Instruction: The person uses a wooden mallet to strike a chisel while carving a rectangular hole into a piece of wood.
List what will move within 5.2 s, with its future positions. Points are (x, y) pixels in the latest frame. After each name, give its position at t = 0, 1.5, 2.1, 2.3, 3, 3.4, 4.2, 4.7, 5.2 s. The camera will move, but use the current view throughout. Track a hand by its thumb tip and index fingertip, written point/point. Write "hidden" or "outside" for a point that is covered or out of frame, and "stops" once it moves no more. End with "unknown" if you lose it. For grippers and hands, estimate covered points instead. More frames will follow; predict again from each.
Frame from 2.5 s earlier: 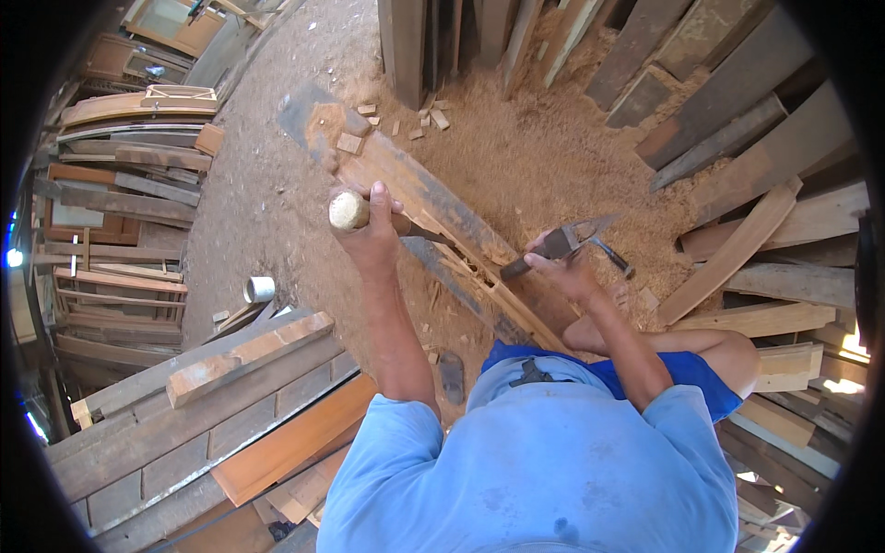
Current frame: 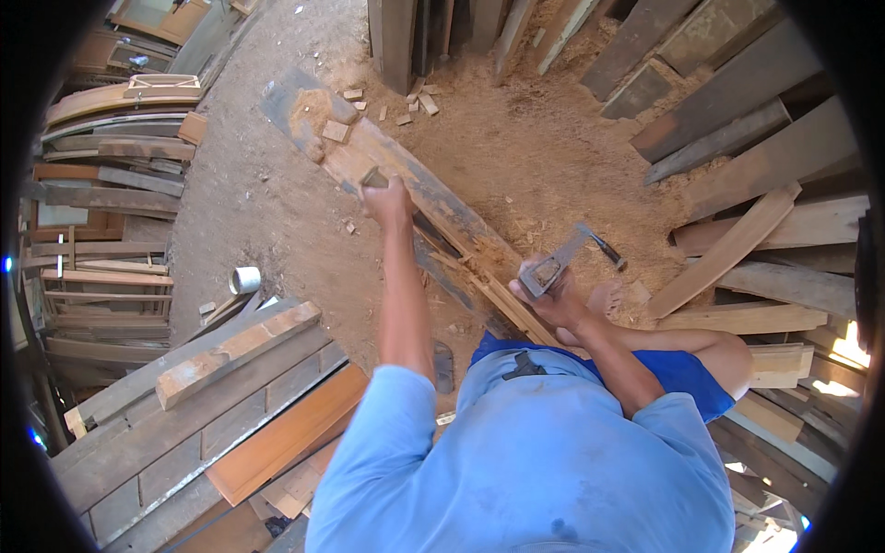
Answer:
steel hatchet with dark handle: (548, 271) (592, 228) (679, 273) (643, 244) (568, 210) (577, 242) (603, 255) (601, 261) (583, 233)
chisel with pale-ended handle: (376, 182) (462, 253) (526, 317) (558, 323) (541, 192) (549, 224) (585, 228) (587, 239) (613, 288)
chisel with pale-ended handle: (606, 249) (606, 249) (606, 249) (606, 249) (606, 249) (606, 249) (606, 249) (606, 249) (582, 210)
left hand: (391, 178)/(376, 181) (497, 239)/(488, 233) (539, 302)/(537, 294) (579, 294)/(585, 280) (425, 232)/(440, 207) (432, 246)/(452, 235) (438, 251)/(448, 241) (434, 253)/(446, 238) (445, 249)/(446, 242)
right hand: (512, 285)/(523, 283) (553, 282)/(558, 254) (627, 298)/(637, 288) (605, 262)/(609, 261) (579, 230)/(579, 219) (587, 257)/(586, 252) (610, 272)/(611, 265) (608, 271)/(608, 264) (589, 255)/(594, 251)

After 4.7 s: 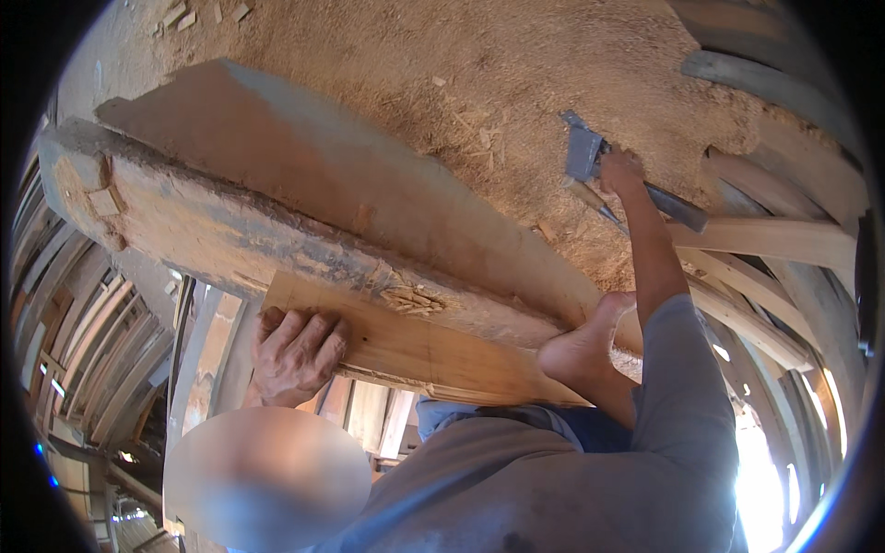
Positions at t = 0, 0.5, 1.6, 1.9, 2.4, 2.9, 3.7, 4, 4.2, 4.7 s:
steel hatchet with dark handle: (597, 163) (573, 140) outside hidden hidden hidden (363, 532) outside (356, 527) hidden
chisel with pale-ended handle: (574, 124) (619, 235) hidden hidden hidden hidden hidden hidden hidden hidden
chisel with pale-ended handle: (597, 205) (603, 190) outside (273, 499) (247, 502) (252, 495) (328, 455) (313, 434) (331, 463) (286, 438)
left hand: (332, 349)/(337, 324) (344, 333)/(339, 330) outside (267, 470)/(252, 467) (265, 475)/(218, 463) (256, 469)/(243, 460) (345, 408)/(316, 399) (326, 395)/(303, 397) (347, 430)/(315, 433) (299, 394)/(291, 399)
right hand: (608, 183)/(608, 165) (584, 180)/(592, 168) outside/(460, 552) outside outside outside (418, 524)/(459, 500) outside (414, 525)/(412, 509) outside

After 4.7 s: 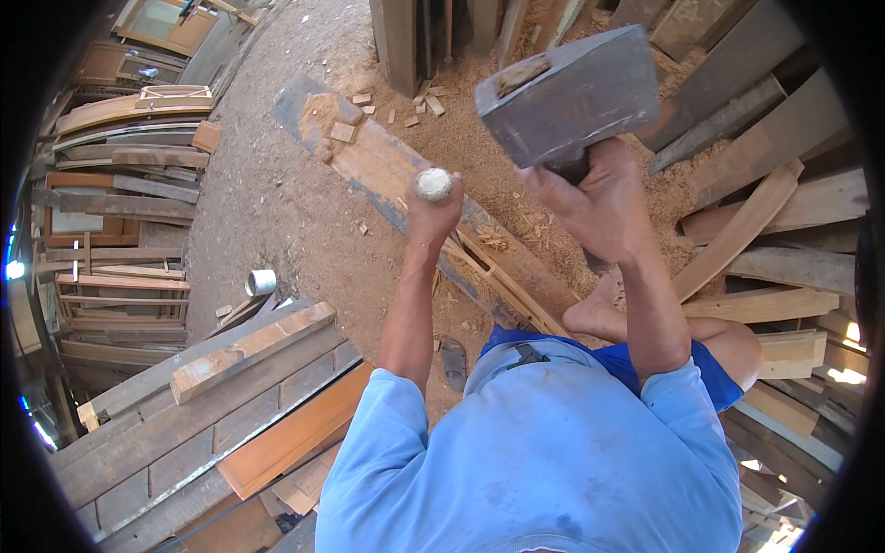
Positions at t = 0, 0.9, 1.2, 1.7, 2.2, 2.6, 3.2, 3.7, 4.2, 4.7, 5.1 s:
steel hatchet with dark handle: (570, 118) (510, 141) (473, 203) (468, 200) (572, 128) (514, 146) (537, 147) (530, 142) (481, 225) (470, 206) (533, 184)
chisel with pale-ended handle: (436, 191) (447, 230) (451, 251) (441, 243) (438, 201) (472, 207) (435, 205) (459, 211) (458, 261) (447, 241) (396, 196)
left hand: (457, 176)/(449, 181) (470, 217)/(461, 216) (475, 233)/(464, 222) (464, 221)/(451, 202) (462, 188)/(450, 194) (492, 198)/(485, 188) (460, 192)/(450, 198) (480, 201)/(466, 202) (481, 237)/(474, 219) (471, 223)/(463, 201) (416, 194)/(402, 183)
right hand: (531, 162)/(527, 145) (496, 192)/(502, 185) (495, 238)/(503, 222) (488, 229)/(497, 215) (545, 180)/(543, 163) (519, 199)/(527, 185) (519, 203)/(526, 188) (512, 202)/(519, 189) (505, 251)/(512, 238) (493, 239)/(497, 221) (499, 235)/(502, 215)

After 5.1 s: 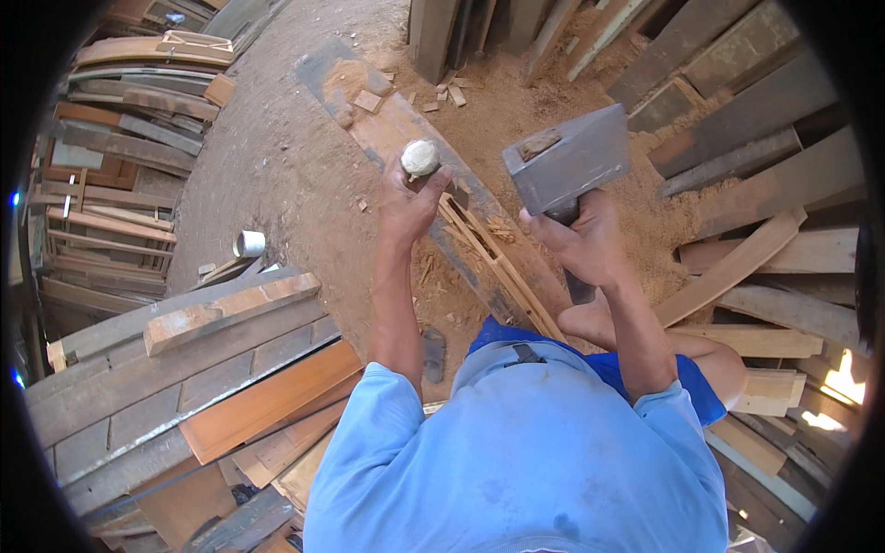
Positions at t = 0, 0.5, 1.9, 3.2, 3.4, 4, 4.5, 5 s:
steel hatchet with dark handle: (567, 173) (566, 171) (461, 173) (423, 123) (434, 158) (486, 139) (429, 193) (453, 168)
chisel with pale-ended handle: (420, 166) (412, 199) (452, 212) (428, 210) (443, 211) (433, 200) (427, 224) (449, 213)
left hand: (440, 167)/(428, 155) (434, 182)/(424, 186) (476, 190)/(465, 173) (452, 197)/(443, 189) (468, 190)/(453, 181) (457, 190)/(449, 183) (441, 199)/(434, 190) (477, 192)/(462, 182)
right hand: (527, 215)/(531, 198) (520, 220)/(528, 203) (491, 197)/(499, 181) (447, 169)/(444, 153) (483, 186)/(484, 170) (502, 197)/(510, 185) (465, 210)/(465, 191) (490, 192)/(495, 178)

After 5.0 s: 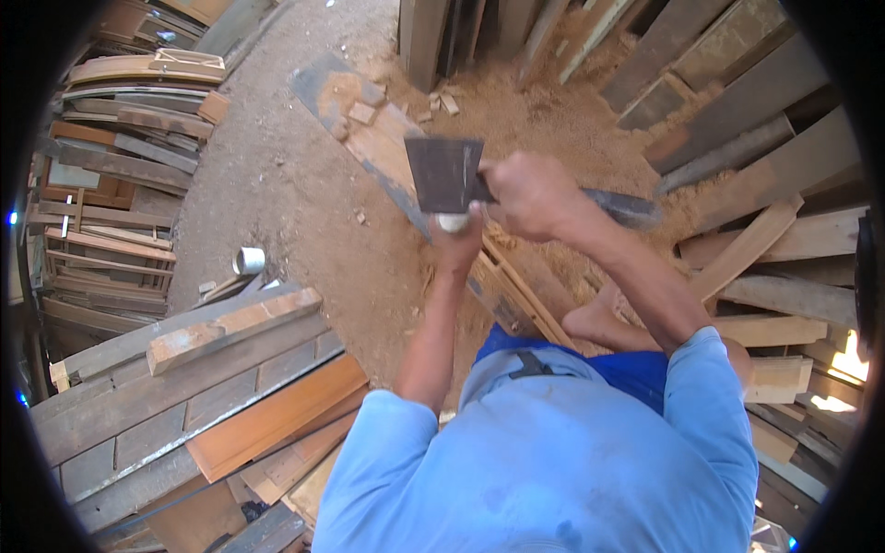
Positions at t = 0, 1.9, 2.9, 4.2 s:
steel hatchet with dark handle: (455, 176) (496, 148) (446, 199) (467, 191)
chisel with pale-ended handle: (452, 221) (457, 224) (436, 237) (481, 233)
left hand: (479, 198)/(464, 190) (479, 213)/(470, 202) (458, 217)/(450, 210) (500, 231)/(489, 216)
right hand: (493, 199)/(497, 184) (518, 210)/(529, 202) (484, 223)/(500, 212) (508, 228)/(510, 210)

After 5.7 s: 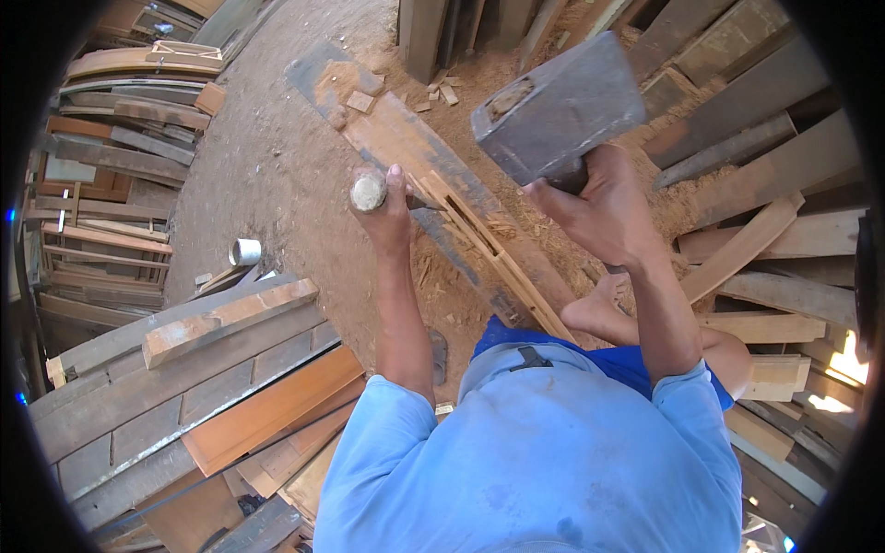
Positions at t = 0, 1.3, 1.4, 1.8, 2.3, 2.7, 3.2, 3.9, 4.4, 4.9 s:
steel hatchet with dark handle: (559, 122) (375, 132) (380, 170) (417, 152) (442, 147) (447, 92) (409, 135) (460, 78) (445, 91) (455, 142)
chisel with pale-ended handle: (380, 195) (398, 210) (392, 215) (423, 194) (439, 181) (405, 177) (419, 192) (417, 184) (412, 179) (437, 182)
left hand: (398, 169)/(389, 179) (418, 196)/(404, 180) (418, 194)/(406, 179) (451, 177)/(436, 163) (466, 163)/(458, 149) (432, 162)/(423, 152) (444, 183)/(432, 172) (440, 168)/(437, 173) (433, 169)/(426, 165) (460, 164)/(451, 151)
right hand: (535, 185)/(535, 167) (415, 174)/(423, 157) (431, 187)/(429, 171) (455, 165)/(447, 140) (471, 159)/(481, 141) (464, 159)/(476, 146) (452, 169)/(451, 154) (474, 142)/(490, 138) (471, 157)/(473, 135) (491, 176)/(490, 155)

